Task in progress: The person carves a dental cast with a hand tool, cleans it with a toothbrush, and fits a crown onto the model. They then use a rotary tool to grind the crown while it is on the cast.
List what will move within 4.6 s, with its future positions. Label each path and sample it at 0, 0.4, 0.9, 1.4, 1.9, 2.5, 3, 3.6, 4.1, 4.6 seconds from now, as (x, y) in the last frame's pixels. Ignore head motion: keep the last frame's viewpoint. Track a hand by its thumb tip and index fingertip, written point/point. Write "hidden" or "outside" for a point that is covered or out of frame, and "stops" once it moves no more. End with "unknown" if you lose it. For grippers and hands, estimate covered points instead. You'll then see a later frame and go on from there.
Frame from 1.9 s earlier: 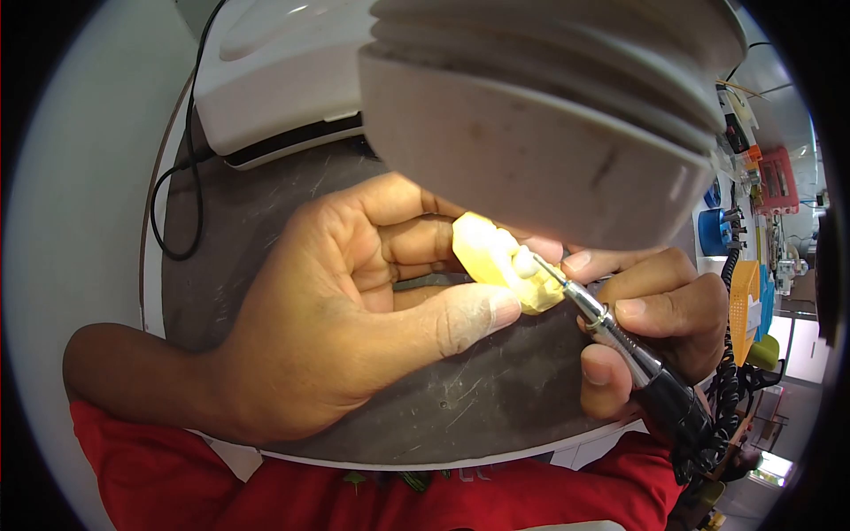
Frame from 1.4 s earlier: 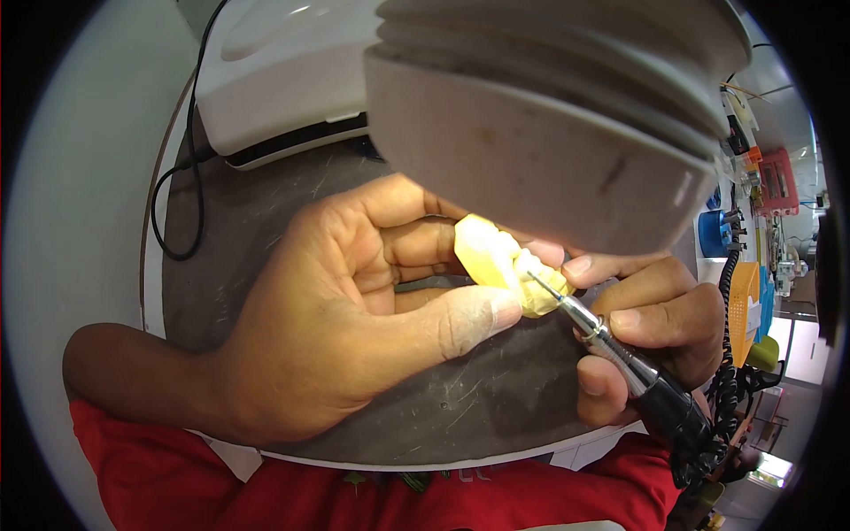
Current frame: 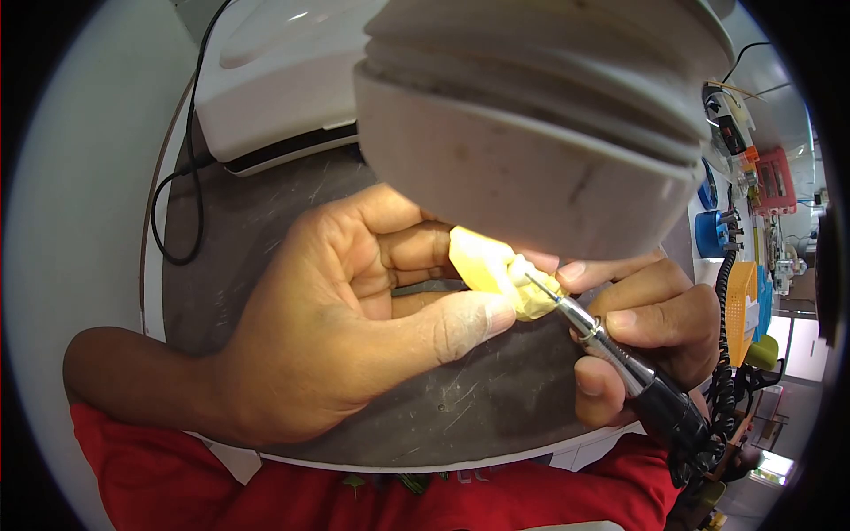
yellow dental cast: hidden (500, 274) (500, 273) (500, 273) (502, 274) (501, 277) (501, 274) (507, 267) (524, 275) (535, 274)
black and silver rotary handpiece: (637, 376) (636, 376) (636, 376) (639, 373) (642, 370) (638, 377) (639, 373) (652, 341) (662, 324) (663, 319)
right hand: (561, 389)/(615, 317) (557, 387)/(613, 311) (568, 382)/(622, 309) (569, 385)/(625, 308) (564, 384)/(623, 307) (565, 388)/(618, 313) (569, 383)/(623, 310) (546, 332)/(607, 250) (563, 300)/(620, 221) (578, 276)/(624, 202)

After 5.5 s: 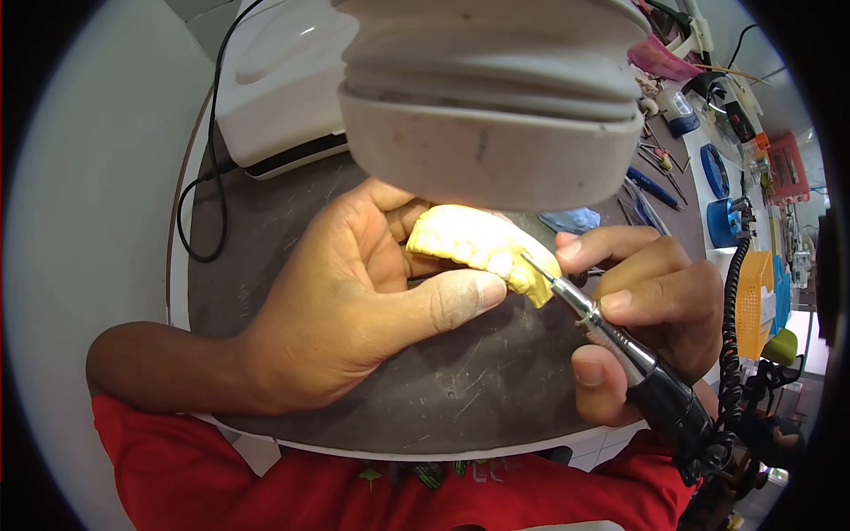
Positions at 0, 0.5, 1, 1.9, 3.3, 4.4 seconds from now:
yellow dental cast: (483, 246) (472, 243) (472, 245) (473, 246) (472, 245) (529, 292)
black and silver rotary handpiece: (644, 369) (623, 370) (623, 371) (625, 371) (625, 373) (654, 346)
small white dental crown: (505, 260) (494, 263) (494, 264) (496, 265) (493, 266) (536, 304)
left hand: (492, 283)/(484, 208) (487, 287)/(478, 221) (491, 286)/(474, 226) (489, 282)/(478, 231) (490, 290)/(478, 232) (509, 311)/(519, 212)
right hand: (570, 374)/(622, 294) (552, 381)/(600, 306) (547, 380)/(596, 307) (551, 382)/(596, 307) (548, 385)/(594, 305) (558, 329)/(596, 287)

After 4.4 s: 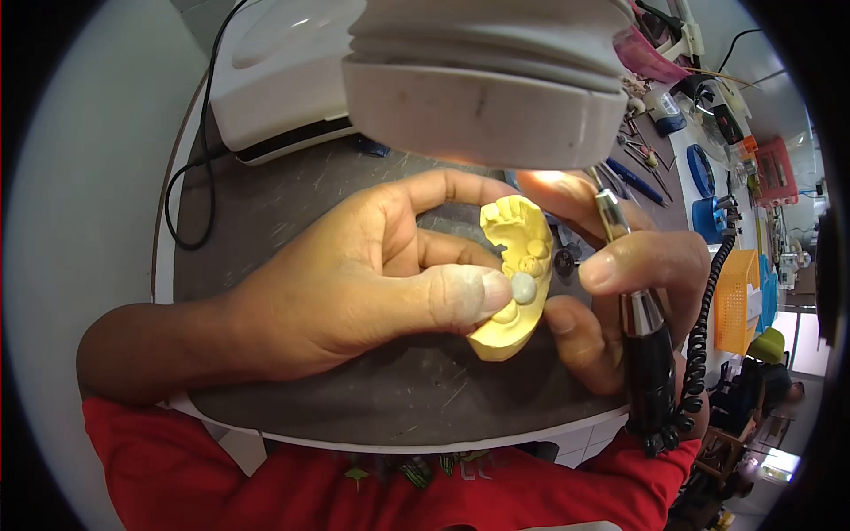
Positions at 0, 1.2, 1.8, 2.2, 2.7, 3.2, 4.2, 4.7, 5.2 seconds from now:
yellow dental cast: (517, 276) (509, 250) (500, 239) (498, 238) (495, 239) hidden hidden (496, 241) (496, 241)
small white dental crown: (523, 288) (520, 239) (516, 231) (514, 231) (513, 230) hidden hidden (514, 231) (516, 230)
left hand: (498, 291)/(505, 201) (490, 273)/(511, 213) (485, 264)/(501, 204) stops
right hand: (546, 312)/(584, 265) (597, 328)/(627, 241) (575, 337)/(625, 266) (570, 327)/(621, 264) (575, 334)/(621, 267) (574, 330)/(619, 263) (567, 341)/(615, 263) (558, 360)/(613, 283) (554, 354)/(611, 279)

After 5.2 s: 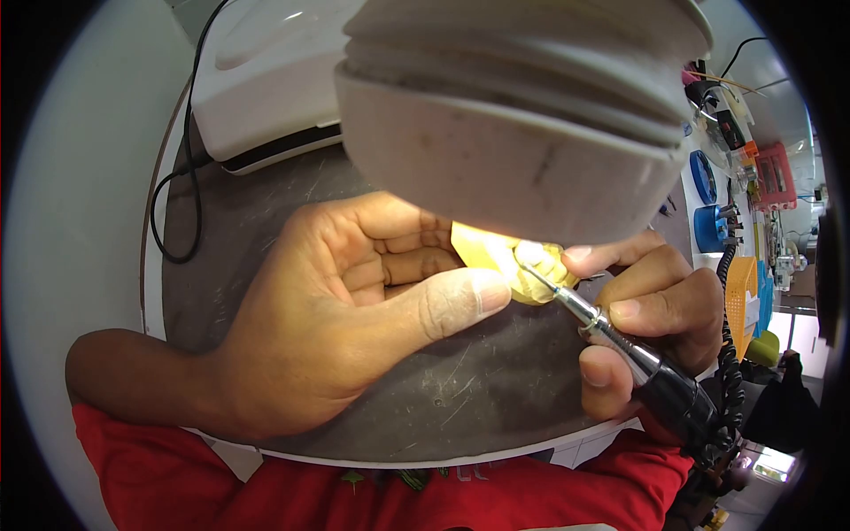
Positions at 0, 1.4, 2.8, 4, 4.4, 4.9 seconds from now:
black and silver rotary handpiece: (648, 368) (639, 324) (637, 354) (629, 357) stops
small white dental crown: (529, 254) (537, 272) hidden hidden hidden hidden
left hand: (495, 291)/(509, 223) (479, 303)/(509, 232) (467, 242)/(495, 226) (467, 241)/(505, 222) (464, 248)/(500, 223) (467, 257)/(500, 220)
right hand: (563, 382)/(625, 310) (540, 286)/(576, 220) (563, 322)/(579, 263) (536, 317)/(574, 272) (547, 318)/(559, 270) (554, 324)/(564, 275)

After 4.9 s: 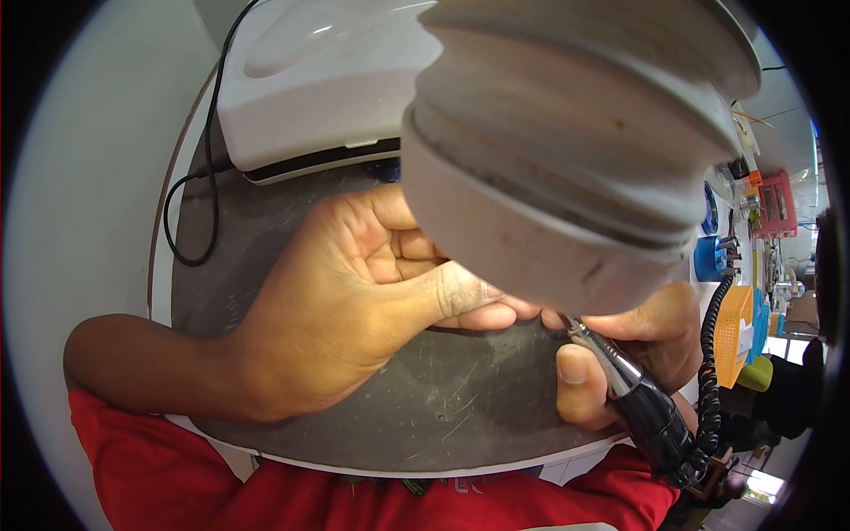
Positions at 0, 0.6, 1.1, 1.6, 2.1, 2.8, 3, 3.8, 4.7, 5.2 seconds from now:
black and silver rotary handpiece: (627, 385) (622, 389) (631, 382) (628, 385) (622, 386) (624, 383) (624, 387) (611, 402) (614, 394) (615, 392)
left hand: (490, 289)/(519, 255) (498, 295)/(523, 252) (495, 291)/(525, 272) (498, 306)/(519, 263) (495, 304)/(520, 257) (496, 291)/(524, 252) (502, 291)/(525, 252) (487, 277)/(518, 248) (501, 286)/(516, 246) (502, 286)/(517, 246)
right hand: (560, 352)/(574, 310) (562, 343)/(562, 306) (562, 351)/(570, 313) (561, 355)/(576, 309) (562, 343)/(564, 290) (549, 342)/(558, 305) (561, 351)/(571, 309) (532, 347)/(552, 295) (533, 355)/(558, 302) (553, 342)/(569, 283)

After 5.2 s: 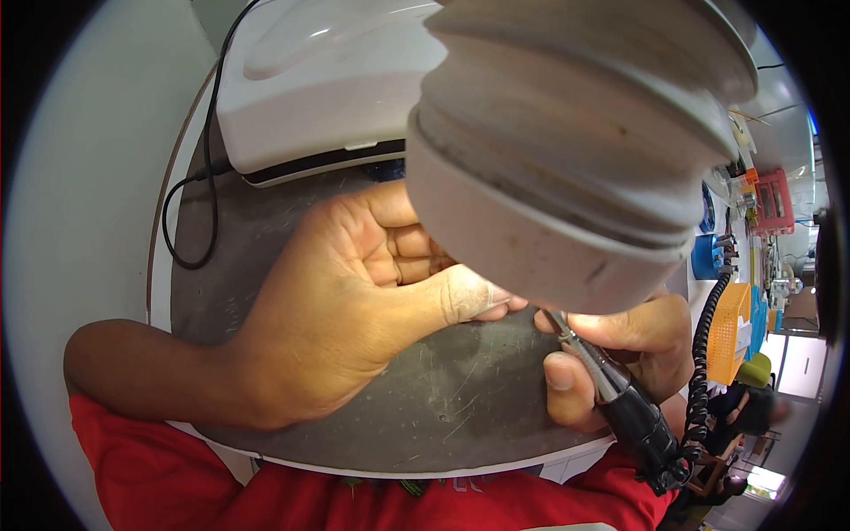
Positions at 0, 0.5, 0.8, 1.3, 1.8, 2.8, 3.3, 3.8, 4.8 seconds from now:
black and silver rotary handpiece: (615, 389) (617, 386) (617, 385) (614, 388) (632, 380) (611, 405) (618, 383) (615, 388) (621, 380)
left hand: (501, 285)/(516, 245) (496, 289)/(515, 248) (494, 287)/(516, 245) (496, 286)/(518, 245) (494, 277)/(518, 244) (488, 269)/(512, 239) (495, 283)/(519, 247) stops
right hand: (553, 341)/(568, 282) (542, 349)/(563, 292) (541, 354)/(560, 288) (543, 348)/(559, 282) (560, 343)/(577, 280) (542, 363)/(572, 314) (548, 346)/(562, 299) (549, 339)/(561, 298) (556, 338)/(561, 285)

